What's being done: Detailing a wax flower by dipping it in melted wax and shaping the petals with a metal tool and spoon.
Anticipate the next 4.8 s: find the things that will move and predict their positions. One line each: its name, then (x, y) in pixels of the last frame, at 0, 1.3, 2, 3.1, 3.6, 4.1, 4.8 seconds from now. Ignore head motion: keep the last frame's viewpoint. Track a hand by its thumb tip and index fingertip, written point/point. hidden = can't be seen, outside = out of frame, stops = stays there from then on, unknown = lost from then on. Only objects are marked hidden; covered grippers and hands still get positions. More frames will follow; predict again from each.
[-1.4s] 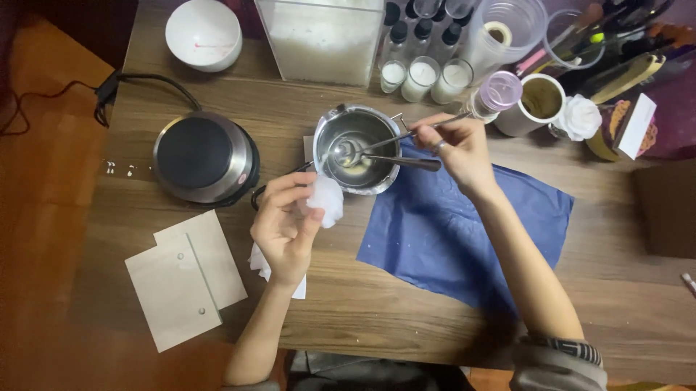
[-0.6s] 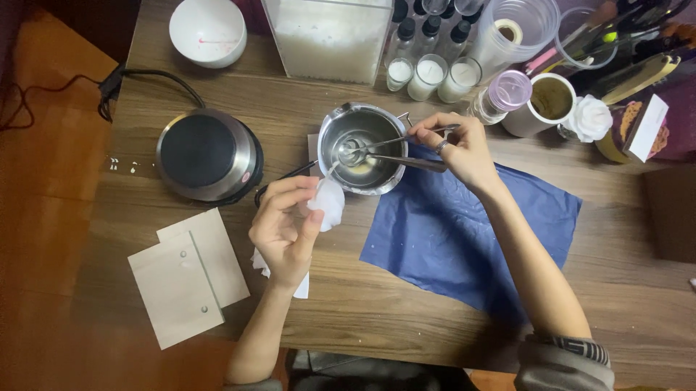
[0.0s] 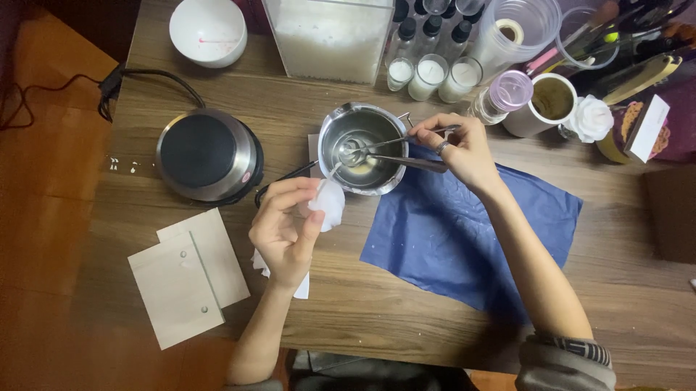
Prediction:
white wax flower with wick: (328, 202) (336, 203) (355, 209) (358, 226) (357, 227) (356, 237) (357, 237)
thin metal sculpting tool: (405, 138) (417, 146) (497, 184) (498, 267) (503, 287) (505, 318) (506, 325)
left hand: (322, 207)/(317, 192) (336, 209)/(328, 193) (365, 218)/(350, 212) (366, 243)/(353, 235) (363, 246)/(352, 237) (361, 249)/(357, 246) (363, 252)/(357, 247)
right hand: (414, 131)/(409, 132) (433, 137)/(425, 139) (559, 179)/(535, 176) (551, 283)/(527, 279) (552, 310)/(520, 299) (557, 346)/(514, 330) (546, 337)/(512, 339)

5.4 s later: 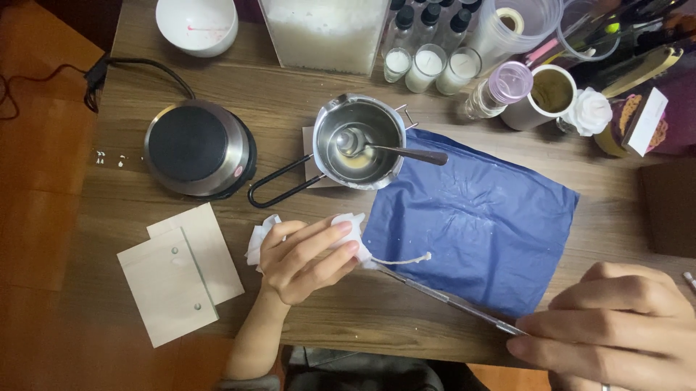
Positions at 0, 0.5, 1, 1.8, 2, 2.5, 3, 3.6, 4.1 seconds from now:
white wax flower with wick: (352, 236) (351, 226) (355, 230) (312, 194) (317, 187) (331, 206) (336, 202) stops
thin metal sculpting tool: (506, 327) (491, 325) (486, 314) (426, 187) (416, 167) (427, 183) (469, 167) (461, 223) (448, 254)
left hand: (361, 249)/(354, 245) (359, 237)/(334, 253) (364, 241)/(338, 260) (327, 204)/(291, 202) (327, 196)/(302, 191) (334, 216)/(327, 217) (343, 207)/(328, 217) (349, 202)/(333, 209) (348, 202)/(333, 211)
right hand: (546, 345)/(515, 340) (548, 360)/(499, 335) (551, 337)/(497, 326) (518, 138)/(512, 136) (440, 166)/(431, 166) (413, 182)/(411, 181) (514, 177)/(505, 168) (507, 232)/(493, 228) (491, 277)/(472, 269)

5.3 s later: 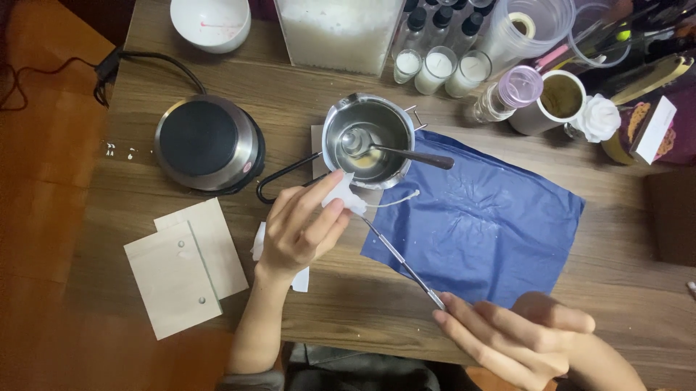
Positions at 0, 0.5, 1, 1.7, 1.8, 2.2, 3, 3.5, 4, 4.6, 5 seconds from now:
white wax flower with wick: (344, 193) (343, 196) (341, 192) (350, 198) (353, 199) (366, 206) (434, 209) (421, 177) (421, 178) (454, 241) (456, 235)
thin metal sculpting tool: (426, 289) (428, 297) (463, 288) (550, 204) (589, 193) (493, 203) stops
left hand: (350, 199)/(339, 205) (349, 200)/(336, 207) (348, 199)/(334, 202) (357, 203)/(344, 208) (359, 204)/(348, 210) (366, 214)/(368, 220) (432, 228)/(448, 231) (426, 190)/(446, 195) (426, 195)/(447, 213) (446, 255)/(440, 189) (462, 243)/(455, 208)
right hand: (492, 321)/(451, 307) (533, 341)/(511, 322) (541, 341)/(499, 322) (633, 253)/(612, 247) (623, 226)/(616, 223) (518, 215)/(515, 209) (444, 264)/(464, 198) (440, 195)/(437, 175) (423, 201)/(430, 184) (496, 249)/(452, 230) (466, 241)/(437, 219)

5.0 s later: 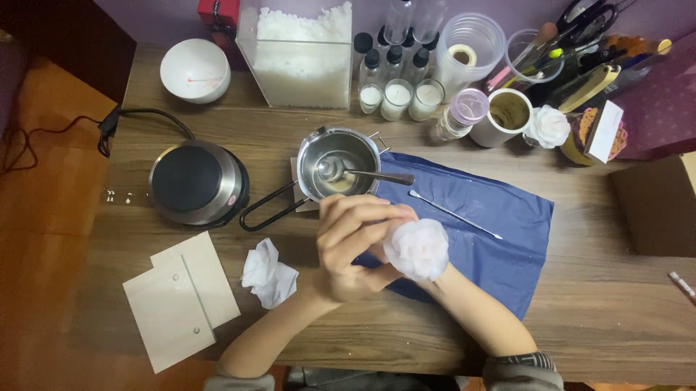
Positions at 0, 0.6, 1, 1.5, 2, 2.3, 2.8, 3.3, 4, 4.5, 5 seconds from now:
white wax flower with wick: (416, 249) (377, 238) (376, 228) (376, 207) (370, 194) (370, 194) (371, 196) (368, 199) (354, 172) (317, 159) (309, 156)
left hand: (419, 255)/(408, 224) (418, 260)/(412, 211) (402, 260)/(384, 176) (386, 221)/(383, 170) (370, 196)/(363, 181) (365, 194)/(364, 185) (365, 196)/(366, 190) (363, 203)/(361, 197) (349, 175)/(356, 154) (321, 160)/(322, 141) (317, 158)/(309, 141)
right hand: (429, 253)/(404, 235) (398, 251)/(389, 225) (391, 243)/(393, 222) (398, 230)/(389, 226) (396, 220)/(376, 217) (403, 225)/(375, 216) (405, 228)/(374, 217) (394, 222)/(371, 218) (395, 206)/(387, 214) (398, 209)/(396, 170) (385, 171)/(380, 164)

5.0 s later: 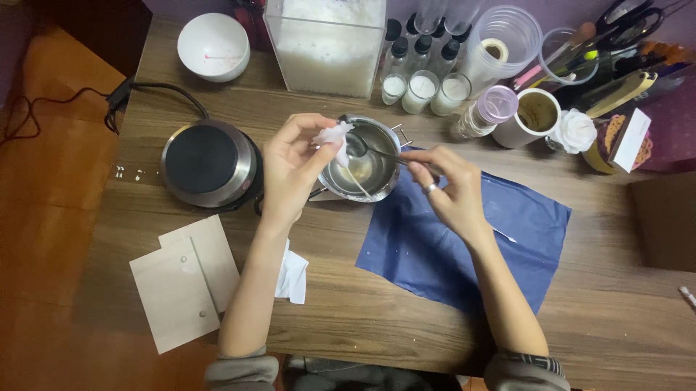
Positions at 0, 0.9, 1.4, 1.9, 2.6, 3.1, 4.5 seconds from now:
white wax flower with wick: (334, 140) (351, 139) (369, 151) (368, 165) (344, 140) (340, 136) (343, 133)
long metal spoon: (400, 160) (480, 142) (478, 164) (469, 173) (480, 146) (478, 146) (476, 156)
left hand: (341, 142)/(335, 124) (351, 149)/(351, 122) (372, 158)/(373, 133) (372, 162)/(385, 146) (343, 151)/(346, 126) (340, 149)/(339, 121) (347, 149)/(342, 122)
right hand: (408, 161)/(403, 154) (544, 145)/(527, 149) (545, 179)/(523, 178) (535, 188)/(511, 186) (550, 155)/(528, 160) (545, 156)/(523, 160) (543, 168)/(522, 173)

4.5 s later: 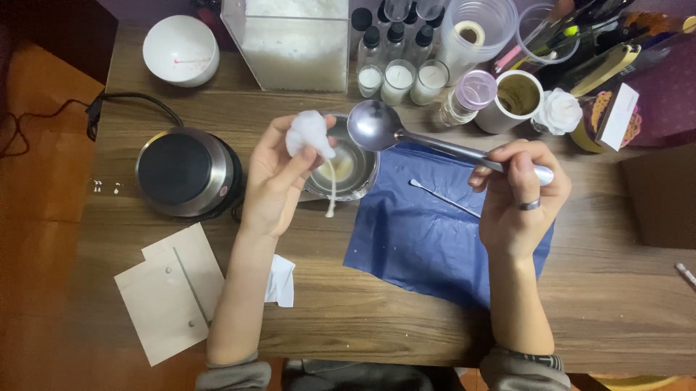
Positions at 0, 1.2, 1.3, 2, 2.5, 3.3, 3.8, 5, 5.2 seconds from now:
white wax flower with wick: (309, 134) (326, 151) stops
long metal spoon: (448, 149) (426, 167) (426, 167) (427, 172) (427, 174) (425, 177) (424, 184) (421, 196) (421, 194)
left hand: (314, 150)/(309, 121) (330, 148)/(331, 150) (331, 148)/(332, 151) (331, 153)/(324, 150) stops
right hand: (518, 156)/(498, 162) (489, 186)/(465, 185) (488, 187)/(465, 187) (488, 192)/(464, 193) (485, 194)/(463, 194) (478, 199)/(457, 197) (477, 211)/(455, 208) (465, 233)/(447, 227) (467, 230)/(451, 223)

